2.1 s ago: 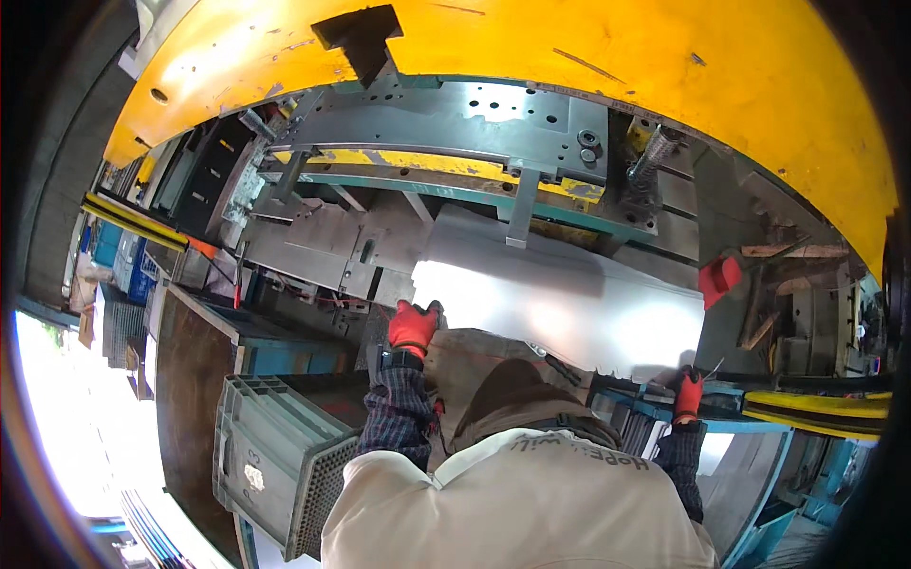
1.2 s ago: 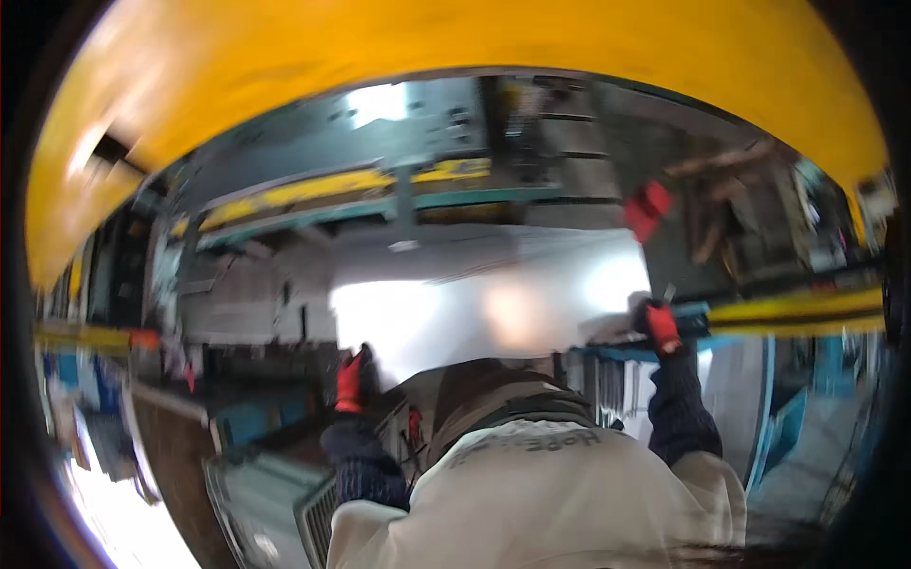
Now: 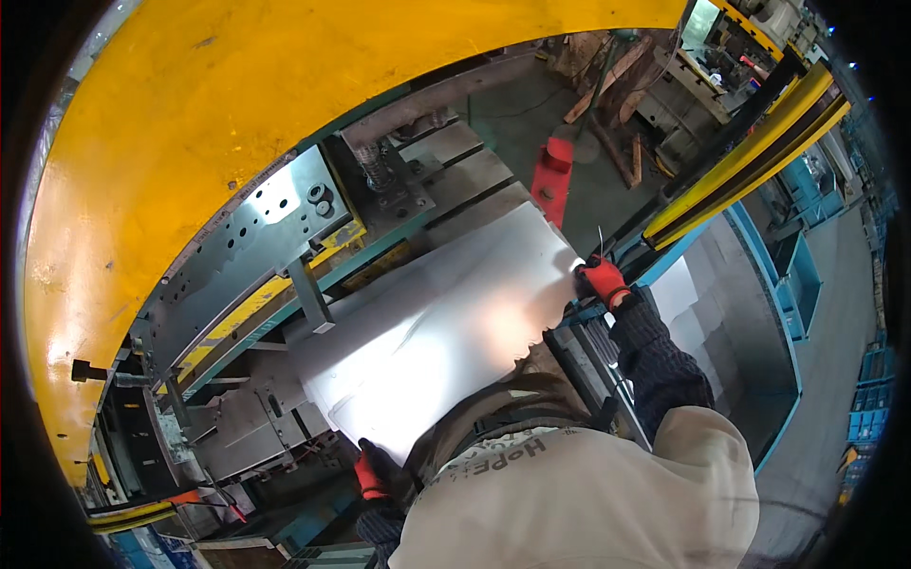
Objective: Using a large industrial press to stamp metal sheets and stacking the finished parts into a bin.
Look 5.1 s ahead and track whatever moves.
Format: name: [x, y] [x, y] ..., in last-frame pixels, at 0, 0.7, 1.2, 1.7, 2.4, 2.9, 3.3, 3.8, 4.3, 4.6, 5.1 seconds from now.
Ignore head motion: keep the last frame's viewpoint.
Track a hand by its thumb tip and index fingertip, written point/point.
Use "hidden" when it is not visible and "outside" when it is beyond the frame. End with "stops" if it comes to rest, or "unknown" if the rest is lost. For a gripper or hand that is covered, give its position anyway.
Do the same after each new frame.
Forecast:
bunch of stamped metal sheets: [455, 330] [457, 338] [485, 348] [534, 381] [649, 449] [715, 410] [712, 405] [713, 367] [687, 345] [682, 340] [692, 358]
left hand: [361, 442]/[375, 455] [340, 434]/[358, 448] [332, 415]/[339, 416] [331, 381]/[335, 380] [418, 405]/[423, 400] [548, 408]/[544, 416] [576, 438]/[569, 441] [600, 437]/[588, 437] [607, 402]/[599, 409] [621, 398]/[617, 396] [637, 405]/[629, 405]
right hand: [579, 270]/[586, 264] [566, 296]/[576, 298] [573, 294]/[574, 308] [617, 373]/[609, 385] [676, 457]/[664, 465] [714, 430]/[706, 440] [731, 407]/[726, 416] [722, 349]/[721, 359] [683, 335]/[703, 330] [684, 335]/[702, 339] [652, 406]/[649, 401]

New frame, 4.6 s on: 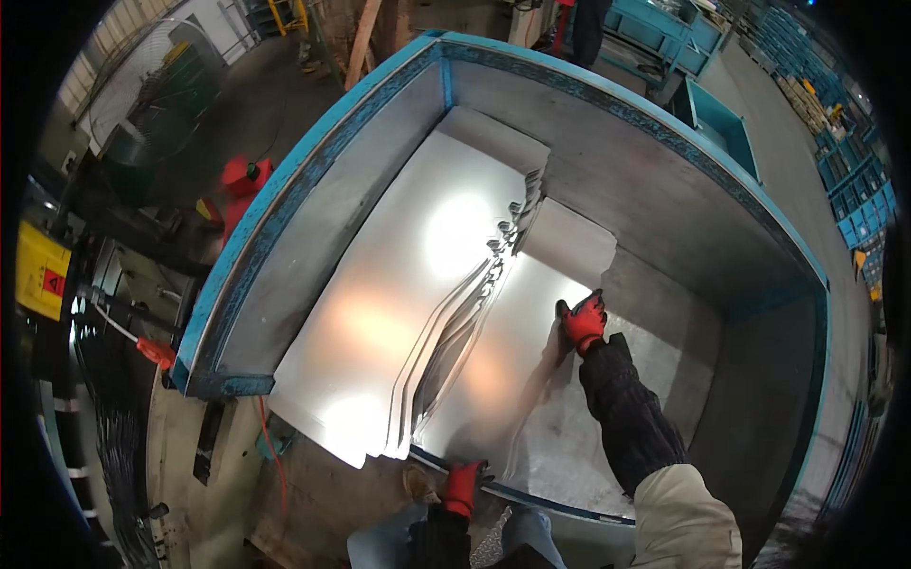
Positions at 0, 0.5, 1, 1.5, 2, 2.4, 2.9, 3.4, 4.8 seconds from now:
bunch of stamped metal sheets: [505, 358] [496, 395] stops
bunch of stamped metal sheets: [108, 456] [108, 456] [108, 456] [108, 456] [108, 456] [126, 482] [112, 501] [119, 495] [127, 519]
left hand: [484, 468]/[482, 463] [456, 525]/[455, 518] outside outside outside outside unknown
right hand: [558, 307]/[598, 292] [543, 464]/[536, 456] [419, 514]/[412, 510] [333, 488]/[346, 478] [185, 355]/[201, 349] [226, 338]/[238, 318] [174, 345]/[177, 335] [138, 368]/[163, 342] [160, 433]/[193, 440]

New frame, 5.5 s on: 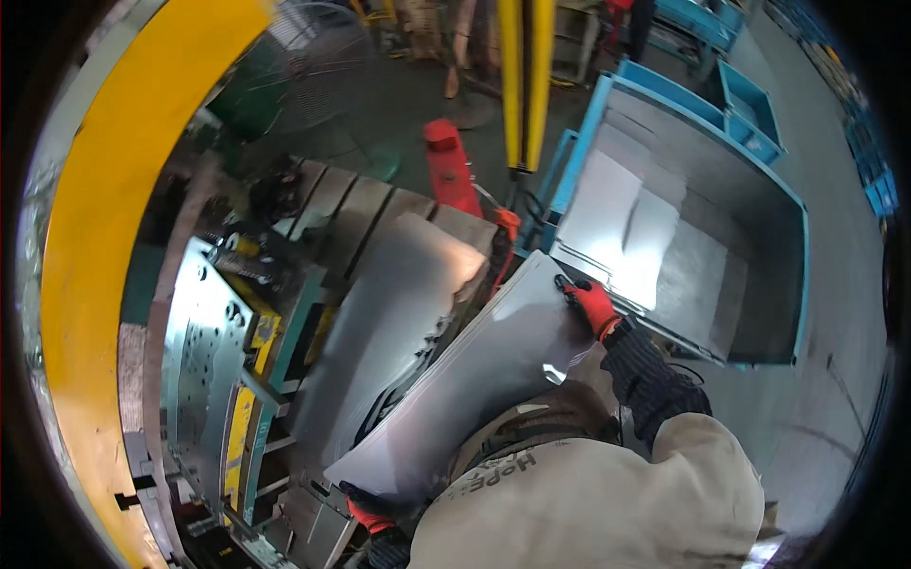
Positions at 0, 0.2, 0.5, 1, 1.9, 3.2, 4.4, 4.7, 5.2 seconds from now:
bunch of stamped metal sheets: [463, 387] [516, 383] [591, 382] [665, 349] [693, 290] [638, 232] [640, 251] stops
left hand: [348, 487]/[355, 478] [345, 498]/[345, 480] [386, 455]/[383, 443] [473, 390]/[478, 387] [580, 384]/[581, 388] [612, 312]/[609, 311] [615, 319]/[613, 320] [566, 292]/[562, 293] [577, 271]/[570, 275]
right hand: [564, 287]/[572, 287] [595, 309]/[597, 313] [663, 344]/[661, 352] [717, 331]/[712, 337] [721, 258]/[723, 264] [651, 223]/[667, 212] [655, 269]/[653, 270] [644, 279]/[638, 283] [606, 230]/[606, 242]

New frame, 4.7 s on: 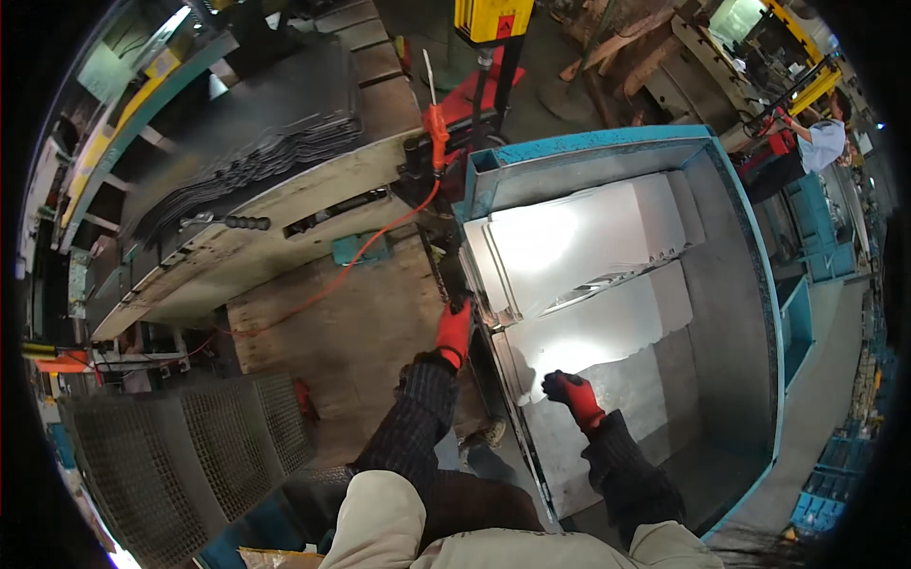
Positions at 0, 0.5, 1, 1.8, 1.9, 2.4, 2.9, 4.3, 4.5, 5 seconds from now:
bunch of stamped metal sheets: [242, 121] [242, 121] [242, 121] [242, 121] [242, 121] [242, 121] [242, 121] [237, 184] [230, 180] [227, 174]
left hand: [470, 299]/[468, 298] [502, 292]/[494, 290] [511, 290]/[505, 294] [305, 432]/[317, 432] [279, 445]/[294, 442] [267, 441]/[283, 434] [177, 332]/[187, 328] [154, 260]/[161, 276] [153, 261]/[158, 280] [139, 253]/[142, 269]
right hand: [562, 375]/[553, 373] [571, 276]/[558, 288] [531, 353]/[521, 364] [516, 412]/[517, 418] [478, 395]/[482, 400] [388, 375]/[400, 381] [339, 302]/[358, 308] [419, 138]/[445, 130] [412, 126]/[435, 124] [420, 146]/[447, 135]

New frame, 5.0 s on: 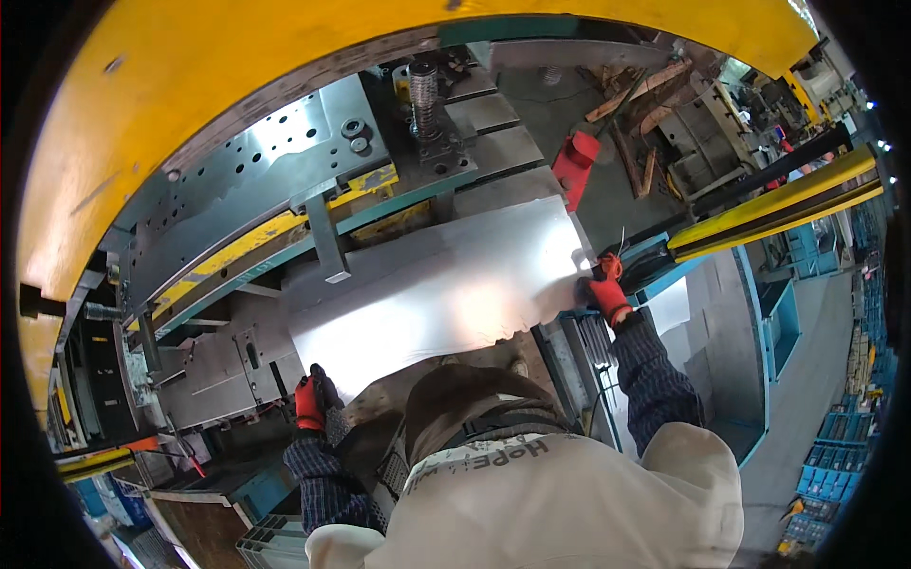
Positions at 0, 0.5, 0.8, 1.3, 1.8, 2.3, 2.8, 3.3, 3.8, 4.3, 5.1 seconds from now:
bunch of stamped metal sheets: [448, 299] [448, 302] [443, 313] [446, 325] [444, 328] [460, 332] [445, 306] [449, 320] [441, 311] [440, 305] [429, 300]
left hand: [315, 368]/[325, 384] [318, 368]/[324, 380] [320, 348]/[327, 363] [316, 357]/[323, 366] [314, 361]/[323, 368] [321, 369]/[332, 372] [310, 375]/[322, 390] [296, 374]/[303, 390] [305, 375]/[302, 390] [295, 372]/[305, 391] [291, 365]/[297, 384]
right hand: [587, 273]/[597, 260] [576, 285]/[583, 291] [588, 297]/[591, 297] [595, 307]/[588, 317] [592, 288]/[594, 299] [611, 284]/[612, 296] [564, 258]/[576, 262] [563, 299]/[575, 306] [612, 280]/[614, 285] [578, 310]/[576, 309] [577, 253]/[573, 244]

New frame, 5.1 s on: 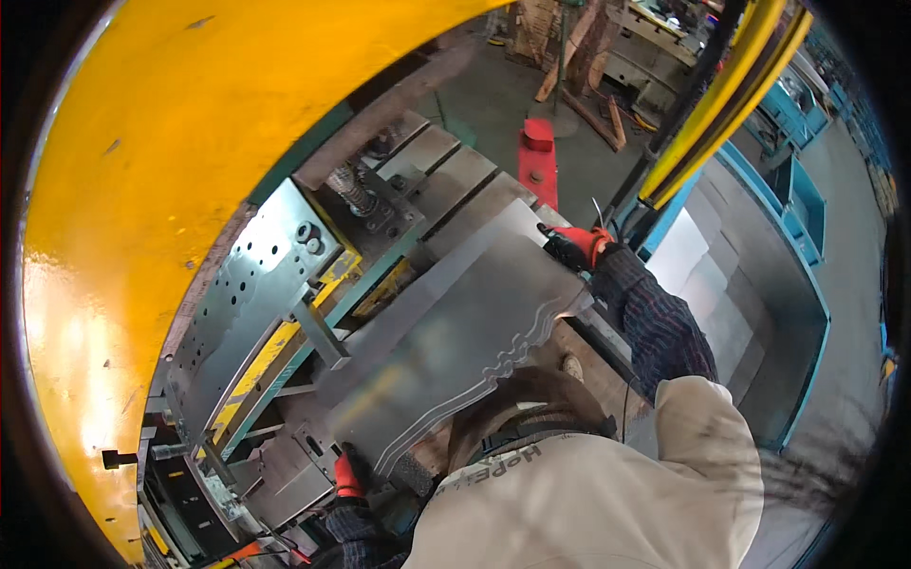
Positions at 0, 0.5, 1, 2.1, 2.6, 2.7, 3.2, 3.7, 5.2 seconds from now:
bunch of stamped metal sheets: [448, 339] [464, 356] [531, 383] [666, 399] [699, 381] [702, 376] [699, 324] [686, 308] [691, 309]
left hand: [350, 432]/[362, 447] [343, 446]/[350, 449] [342, 405]/[351, 394] [552, 394]/[552, 406] [606, 422]/[602, 427] [609, 431]/[602, 433] [634, 400]/[625, 402] [649, 361]/[641, 360] [679, 352]/[667, 333]
right hand: [570, 243]/[565, 234] [590, 263]/[586, 267] [667, 371]/[664, 371] [741, 396]/[735, 402] [766, 340]/[764, 347] [762, 334]/[761, 341] [746, 275]/[748, 279] [701, 293]/[718, 294] [682, 303]/[681, 280]

